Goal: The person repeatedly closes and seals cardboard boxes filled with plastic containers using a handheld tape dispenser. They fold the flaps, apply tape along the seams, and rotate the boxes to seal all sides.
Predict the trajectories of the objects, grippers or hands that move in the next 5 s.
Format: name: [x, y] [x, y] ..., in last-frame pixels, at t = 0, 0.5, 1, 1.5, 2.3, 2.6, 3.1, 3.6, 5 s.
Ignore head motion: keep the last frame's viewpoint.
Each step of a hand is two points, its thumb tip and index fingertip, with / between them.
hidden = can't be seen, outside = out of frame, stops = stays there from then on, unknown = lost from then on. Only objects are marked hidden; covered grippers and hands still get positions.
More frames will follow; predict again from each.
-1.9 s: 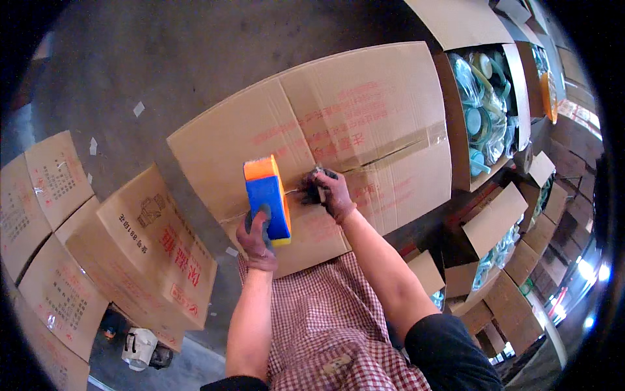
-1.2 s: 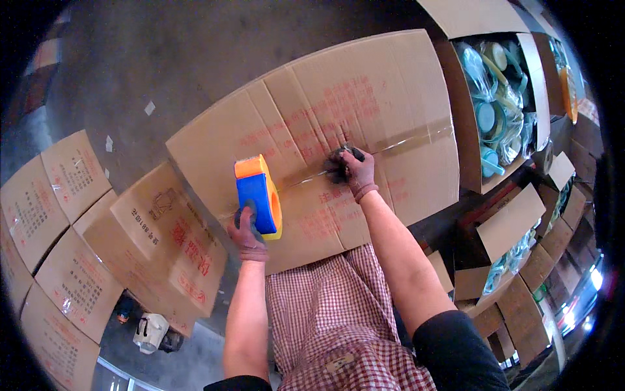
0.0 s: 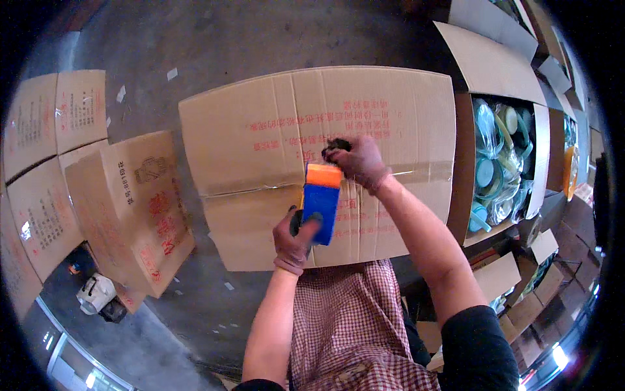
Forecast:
blue and orange tape dispenser: [320, 203] [334, 208] [337, 207] [333, 286] [342, 307] [282, 315] [189, 218] [198, 199] [212, 320]
cardboard box with red print: [320, 168] [320, 168] [320, 168] [320, 168] [320, 168] [320, 168] [320, 168] [336, 169] [195, 221]
small metal tape cutter: [337, 147] [325, 105] [340, 113] [334, 134] hidden hidden [392, 176] hidden hidden
left hand: [316, 218]/[313, 216] [331, 222]/[328, 229] [332, 217]/[330, 225] [334, 298]/[328, 294] [339, 316]/[340, 317] [275, 332]/[279, 321] [201, 225]/[189, 229] [218, 204]/[194, 212] [202, 337]/[207, 326]
right hand: [327, 153]/[330, 155] [328, 117]/[325, 103] [332, 86]/[316, 91] [316, 119]/[308, 123] [339, 236]/[340, 233] [348, 230]/[350, 232] [392, 154]/[382, 157] [463, 170]/[458, 169] [164, 316]/[149, 296]

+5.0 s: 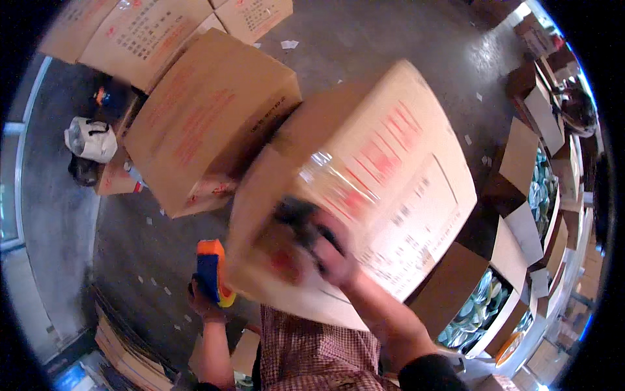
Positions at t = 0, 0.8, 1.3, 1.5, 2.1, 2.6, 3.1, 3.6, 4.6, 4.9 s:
blue and orange tape dispenser: [212, 273] [294, 336] [394, 332] [400, 331] [411, 285] [366, 251] [346, 255] [358, 258] [334, 269] [327, 275]
cardboard box with red print: [356, 200] [340, 139] [322, 188] stops
small metal tape cutter: hidden [285, 112] [429, 276] [425, 283] [438, 240] hidden hidden hidden hidden hidden
left hand: [191, 279]/[196, 273] [281, 364]/[282, 349] [385, 362]/[368, 352] [392, 356]/[378, 347] [422, 306]/[392, 294] [377, 272]/[365, 252] [355, 276]/[343, 260] [364, 275]/[352, 262] [342, 285]/[327, 272] [339, 288]/[324, 279]
right hand: [308, 244]/[299, 214] [266, 97]/[261, 98] [413, 268]/[397, 271] [415, 272]/[407, 272] [432, 241]/[431, 236] [403, 210]/[405, 205] [393, 200]/[396, 195] [412, 195]/[413, 189] [381, 224]/[380, 222] [350, 238]/[351, 232]

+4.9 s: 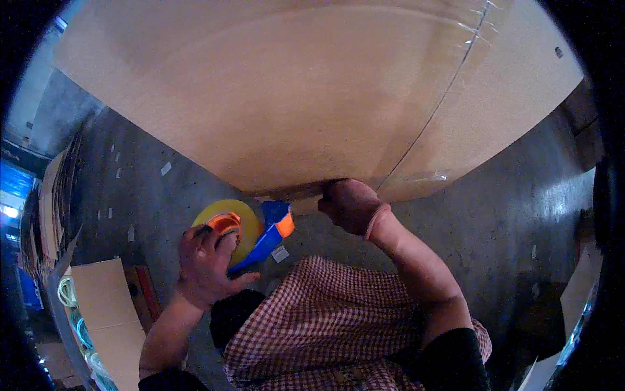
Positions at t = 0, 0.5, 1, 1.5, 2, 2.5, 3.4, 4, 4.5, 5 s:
blue and orange tape dispenser: [244, 233] [241, 231] [237, 233] [180, 250] [199, 264] [199, 266] [205, 250] [443, 291] [458, 316] hidden
left hand: [253, 275]/[233, 234] [260, 281]/[242, 234] [255, 285]/[237, 234] [189, 286]/[163, 249] [198, 264]/[189, 263] [195, 270]/[188, 260] [189, 262]/[205, 219] [459, 290]/[457, 263] [489, 314]/[477, 290] unknown
right hand: [323, 204]/[329, 200] [300, 190]/[300, 186] [302, 208]/[297, 199] [279, 199]/[273, 196] [272, 216]/[265, 206] [414, 228]/[410, 223] [374, 371]/[379, 370] outside outside outside

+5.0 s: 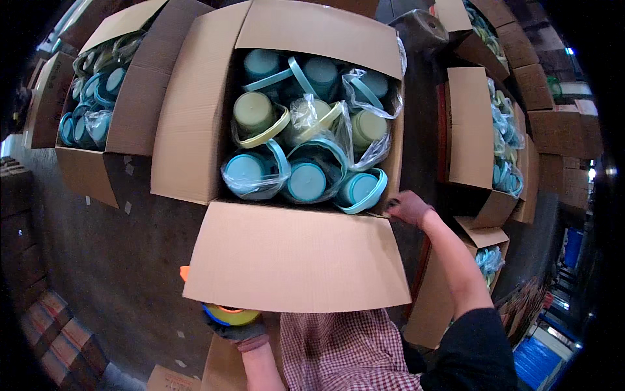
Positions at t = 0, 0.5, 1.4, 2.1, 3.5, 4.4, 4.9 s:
blue and orange tape dispenser: [223, 310] [252, 236] [294, 124] [258, 158] [300, 138] [320, 87] [326, 86]
cardboard box with red print: [298, 152] [297, 128] [296, 129] [291, 111] [308, 100] [306, 115] [308, 109]
small metal tape cutter: hidden hidden hidden [365, 104] [332, 61] hidden hidden
left hand: [218, 296]/[216, 281] [260, 245]/[239, 237] [295, 133]/[283, 139] [240, 175]/[242, 165] [299, 151]/[293, 156] [334, 91]/[322, 108] [339, 92]/[327, 108]
right hand: [391, 209]/[392, 210] [356, 132]/[351, 122] [404, 225]/[399, 229] [355, 83]/[353, 91] [313, 48]/[310, 60] [269, 93]/[273, 95] [280, 72]/[281, 81]

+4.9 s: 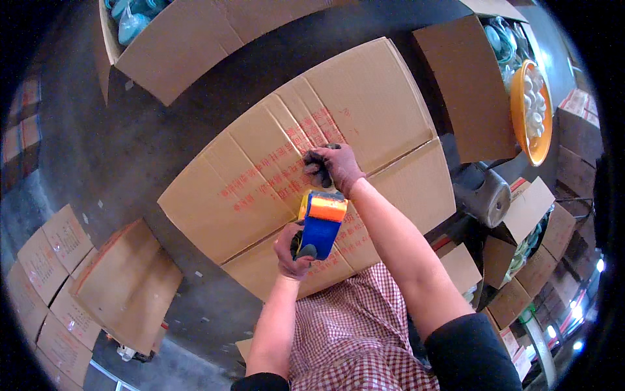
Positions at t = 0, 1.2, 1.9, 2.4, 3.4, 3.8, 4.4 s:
blue and orange tape dispenser: [320, 224] [326, 239] [380, 196] [394, 174] [231, 282] [204, 280] [221, 262]
cardboard box with red print: [314, 176] [314, 176] [314, 176] [314, 176] [314, 176] [314, 176] [342, 171]
left hand: [309, 259]/[304, 232] [324, 278]/[311, 244] [381, 216]/[355, 191] [402, 182]/[369, 176] [236, 305]/[216, 280] [209, 293]/[195, 281] [213, 267]/[213, 266]
right hand: [316, 151]/[308, 158] [326, 211]/[300, 208] [453, 147]/[456, 144] [404, 126]/[404, 126] [460, 121]/[457, 119] [321, 205]/[311, 200] [283, 197]/[279, 201]

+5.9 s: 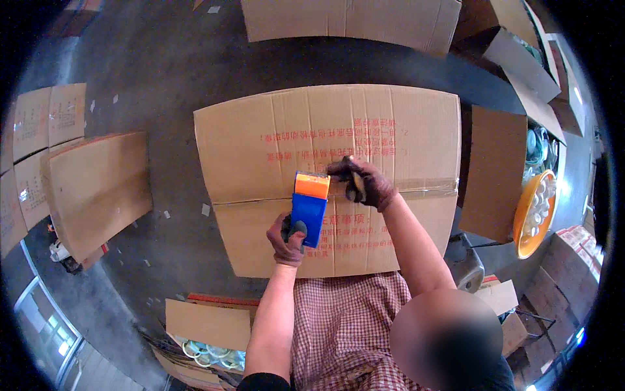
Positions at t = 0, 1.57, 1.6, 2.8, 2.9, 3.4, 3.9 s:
blue and orange tape dispenser: [309, 208] [343, 236] [344, 238] [343, 297] stops
small metal tape cutter: [356, 183] [354, 119] [352, 120] hidden hidden hidden hidden
left hand: [305, 228]/[297, 216] [345, 258]/[335, 252] [346, 258]/[337, 252] [341, 303]/[342, 302] stops
right hand: [351, 156]/[335, 168] [339, 95]/[330, 95] [342, 90]/[332, 93] [351, 249]/[349, 243] [350, 244]/[350, 240] [356, 252]/[367, 250] [355, 249]/[360, 245]

